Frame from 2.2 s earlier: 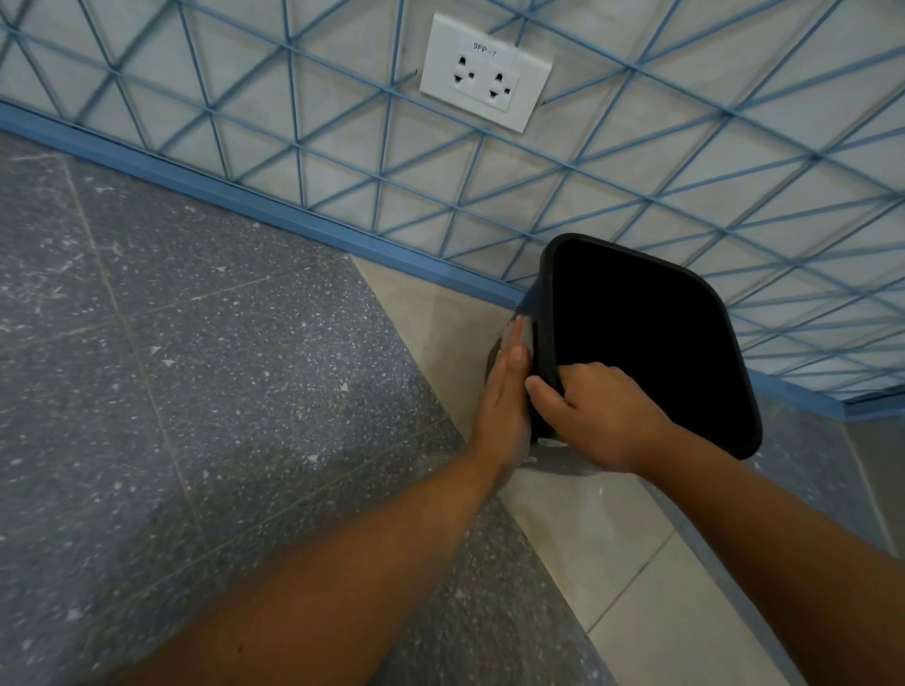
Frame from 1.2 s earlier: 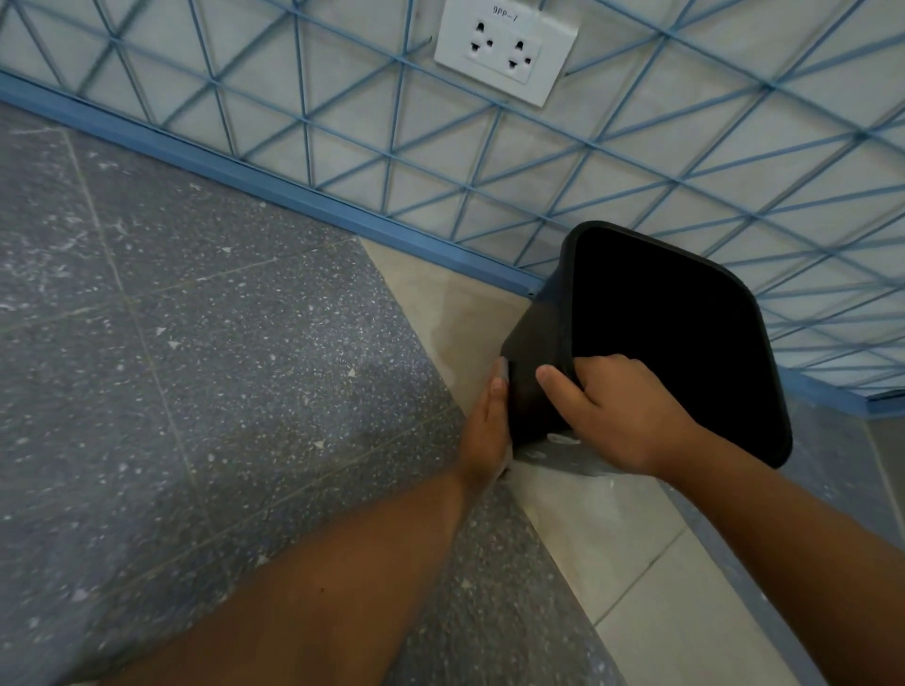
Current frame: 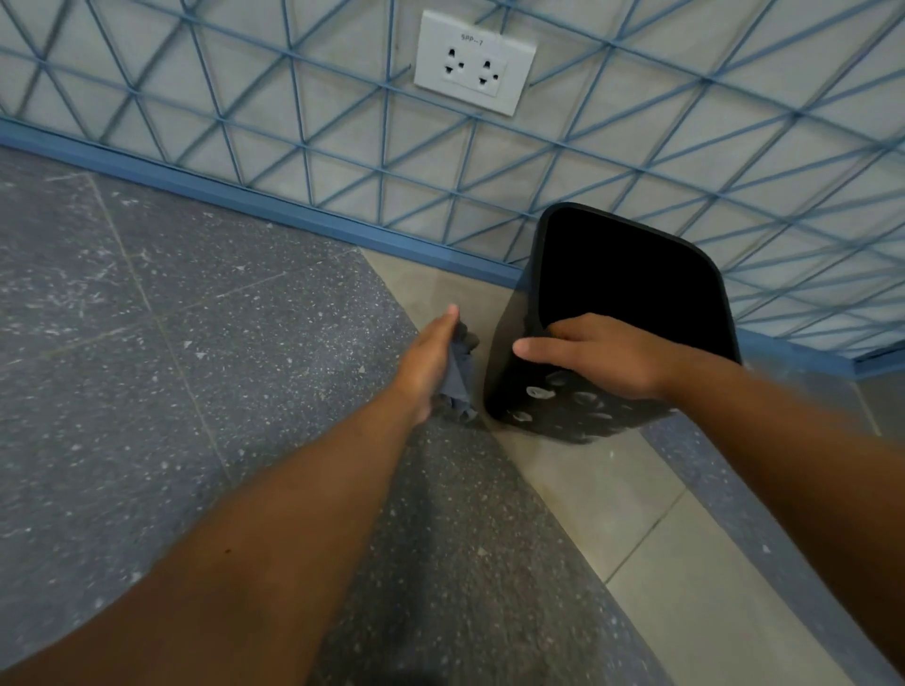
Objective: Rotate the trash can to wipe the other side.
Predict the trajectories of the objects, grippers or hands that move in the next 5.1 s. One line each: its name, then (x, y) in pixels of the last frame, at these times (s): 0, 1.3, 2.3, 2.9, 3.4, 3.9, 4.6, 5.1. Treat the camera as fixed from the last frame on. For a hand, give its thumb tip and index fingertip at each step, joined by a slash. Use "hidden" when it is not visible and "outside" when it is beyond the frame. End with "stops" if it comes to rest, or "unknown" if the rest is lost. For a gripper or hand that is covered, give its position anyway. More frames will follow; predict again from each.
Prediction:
black plastic trash can: (611, 311) (594, 314) (587, 286) (599, 288) stops
gray rag: (457, 373) (447, 382) (483, 344) (491, 336) (486, 335) stops
left hand: (457, 311)/(468, 327) (445, 330)/(447, 330) (476, 322)/(478, 314) (478, 329)/(477, 314) stops
right hand: (514, 342)/(540, 370) (512, 339)/(517, 315) (519, 326)/(513, 309) (516, 319)/(521, 315) (516, 317)/(523, 322) (517, 317)/(523, 320) (521, 322)/(524, 324) (524, 326)/(528, 326)

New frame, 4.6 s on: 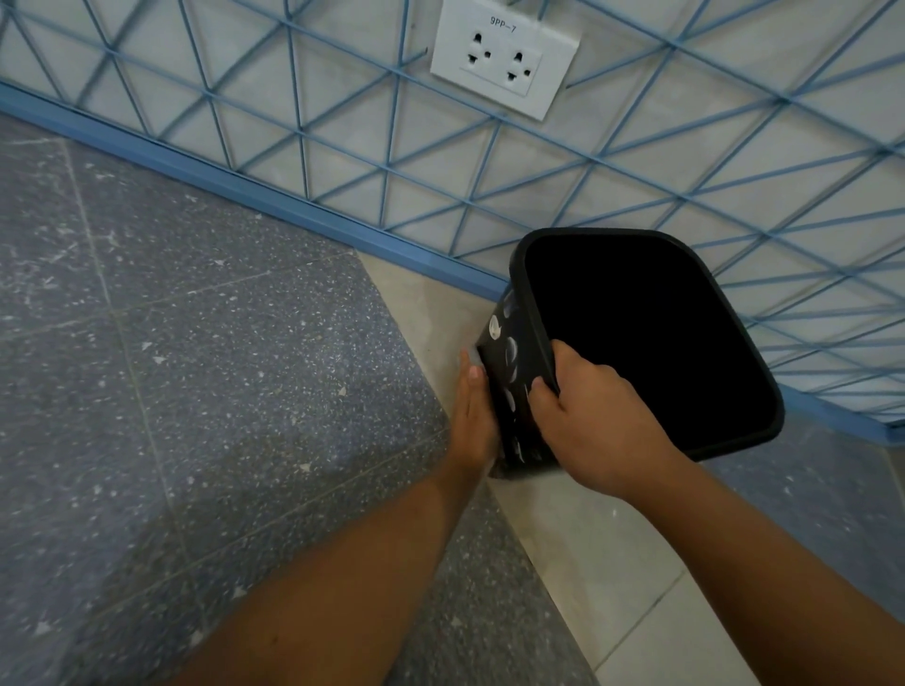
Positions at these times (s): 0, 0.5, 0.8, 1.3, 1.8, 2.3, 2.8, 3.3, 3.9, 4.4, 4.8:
right hand: (528, 371)/(532, 371) (532, 376)/(536, 375) (531, 371)/(536, 375) (530, 375)/(536, 376) (529, 375)/(531, 374) (530, 373)/(535, 378) (531, 373)/(534, 374) (531, 373)/(538, 377) (533, 373)/(541, 382) (536, 374)/(546, 393) (537, 374)/(545, 397)

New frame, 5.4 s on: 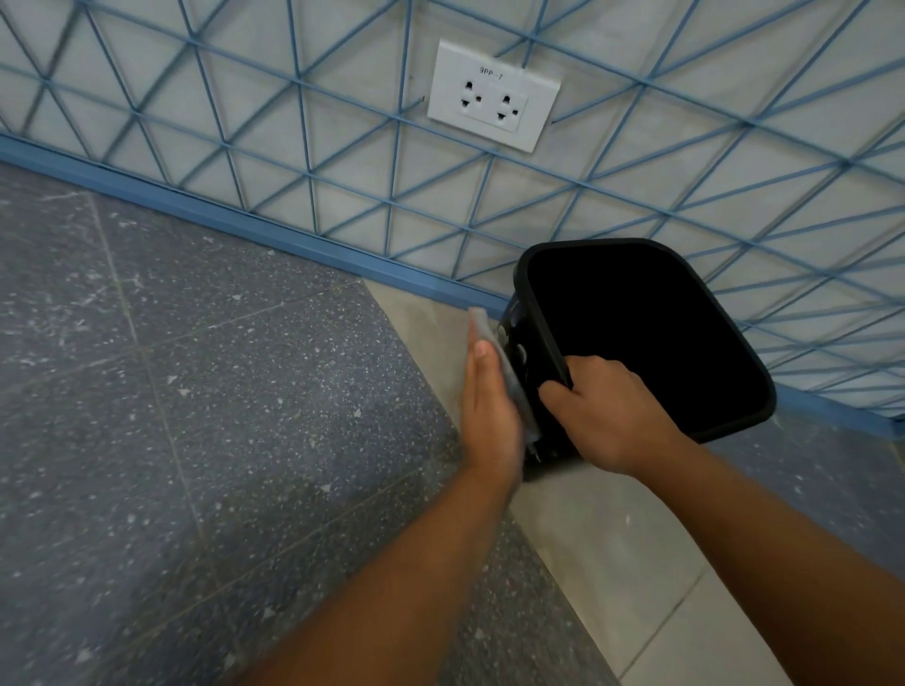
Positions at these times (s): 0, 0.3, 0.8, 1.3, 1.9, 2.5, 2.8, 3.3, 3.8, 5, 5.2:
gray rag: (506, 375) (513, 329) (509, 325) (513, 323) (501, 313) (506, 323) (501, 313) (507, 320) (503, 305) (505, 309) (505, 295)
left hand: (481, 347)/(478, 325) (497, 309)/(467, 285) (498, 294)/(508, 288) (501, 308)/(514, 294) (496, 313)/(521, 315) (493, 289)/(512, 292) (493, 295)/(520, 297) (497, 302)/(519, 303) (498, 301)/(509, 294) (493, 297)/(493, 284) (492, 290)/(504, 282)

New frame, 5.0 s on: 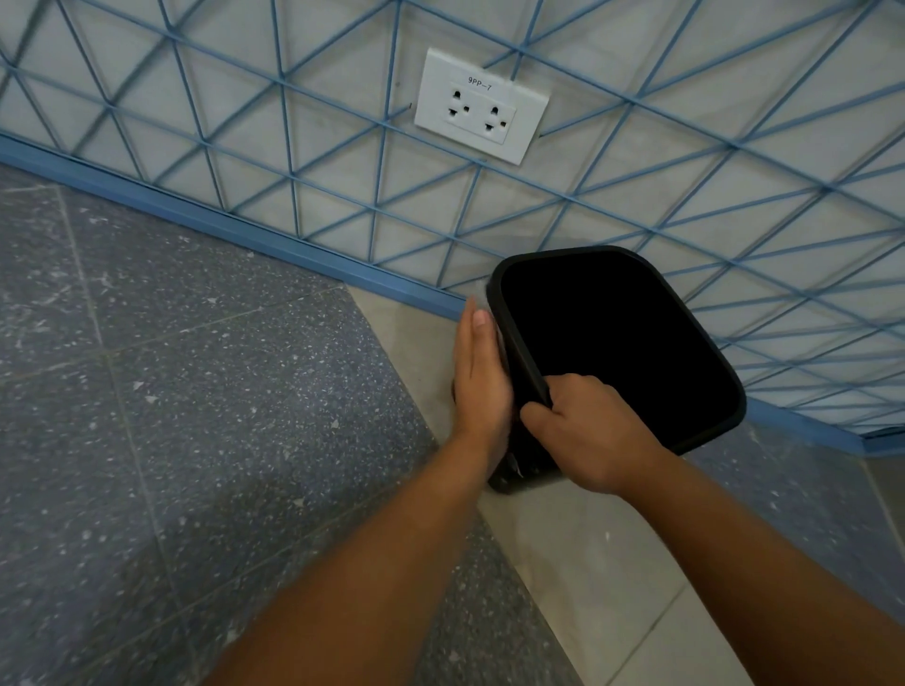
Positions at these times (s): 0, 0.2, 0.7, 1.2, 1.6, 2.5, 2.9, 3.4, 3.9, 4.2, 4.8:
black plastic trash can: (601, 359) (604, 359) (604, 359) (601, 355) (605, 357) (604, 355) (588, 358) (585, 380) (635, 404) (632, 392) (639, 389)
gray rag: (489, 322) (489, 308) (488, 328) (494, 331) (496, 339) (490, 324) (457, 379) (454, 424) (542, 393) (529, 384) (519, 380)
left hand: (476, 311)/(477, 297) (476, 303)/(489, 294) (477, 313)/(493, 307) (476, 313)/(477, 298) (480, 315)/(499, 308) (491, 324)/(496, 312) (435, 329)/(448, 330) (427, 376)/(440, 369) (533, 387)/(554, 377) (533, 376)/(544, 375) (523, 381)/(536, 369)
right hand: (519, 404)/(537, 432) (520, 401)/(537, 429) (521, 398)/(541, 426) (520, 399)/(536, 427) (521, 399)/(540, 424) (520, 400)/(539, 426) (505, 369)/(523, 421) (549, 441)/(583, 480) (538, 430)/(565, 460) (542, 441)/(574, 468) (542, 437)/(580, 472)

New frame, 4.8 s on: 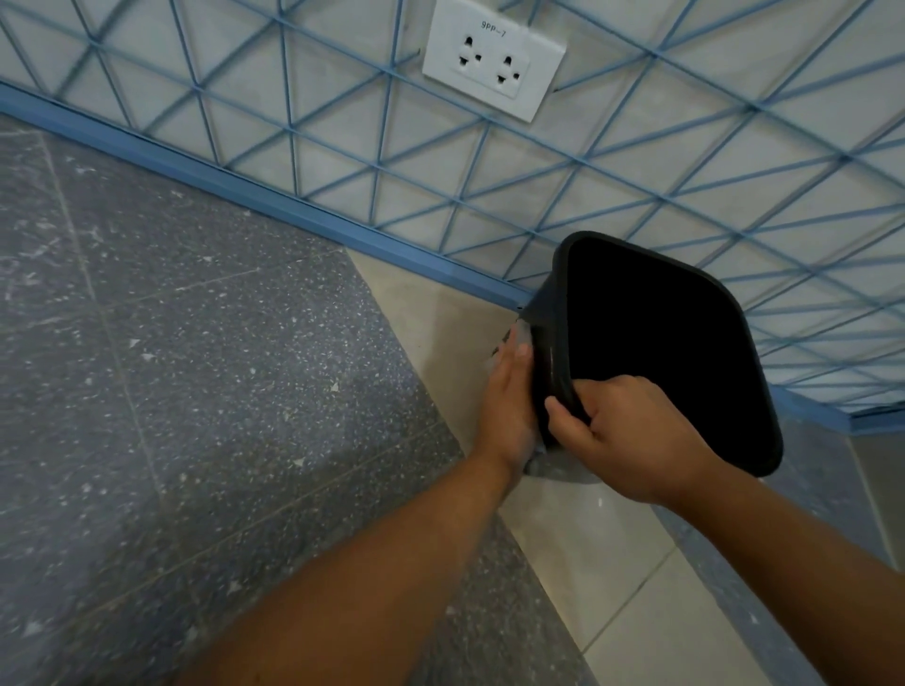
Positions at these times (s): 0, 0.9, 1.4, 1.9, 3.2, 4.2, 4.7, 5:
gray rag: (522, 347) (519, 356) (519, 383) (528, 356) (512, 392) (513, 386) (532, 381) (534, 377)
left hand: (526, 347)/(539, 336) (525, 341)/(528, 332) (516, 360)/(538, 363) (531, 360)/(535, 353) (503, 365)/(525, 365) (511, 339)/(539, 351) (525, 356)/(533, 351) (531, 340)/(534, 332)

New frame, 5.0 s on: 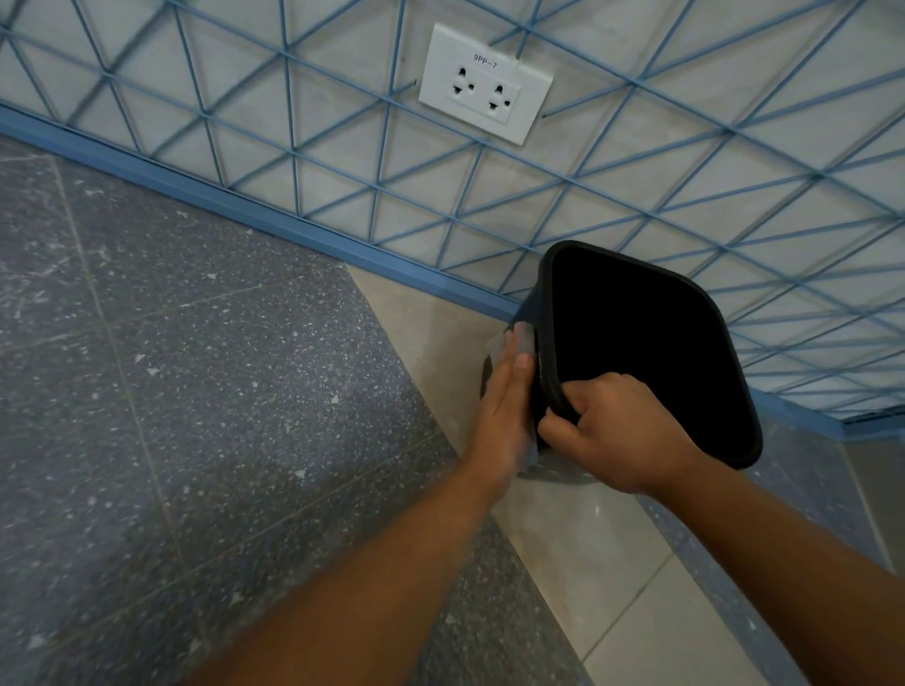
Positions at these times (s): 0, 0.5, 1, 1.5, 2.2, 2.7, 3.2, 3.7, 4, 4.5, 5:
gray rag: (529, 388) (519, 383) (528, 380) (528, 370) (527, 380) (515, 379) (506, 424) (517, 355) (501, 381) (542, 339) (496, 361)
left hand: (526, 351)/(528, 343) (517, 350)/(524, 346) (519, 344)/(528, 336) (519, 344)/(527, 332) (520, 364)/(531, 366) (508, 350)/(523, 347) (486, 383)/(509, 373) (514, 312)/(520, 310) (483, 340)/(516, 347) (518, 333)/(528, 303) (476, 317)/(489, 309)
right hand: (542, 416)/(582, 438) (542, 414)/(584, 435) (539, 412)/(579, 431) (540, 409)/(578, 425) (539, 407)/(573, 423) (541, 413)/(581, 427) (542, 416)/(578, 429) (537, 419)/(573, 433) (540, 420)/(578, 431) (543, 410)/(583, 421) (555, 405)/(592, 419)

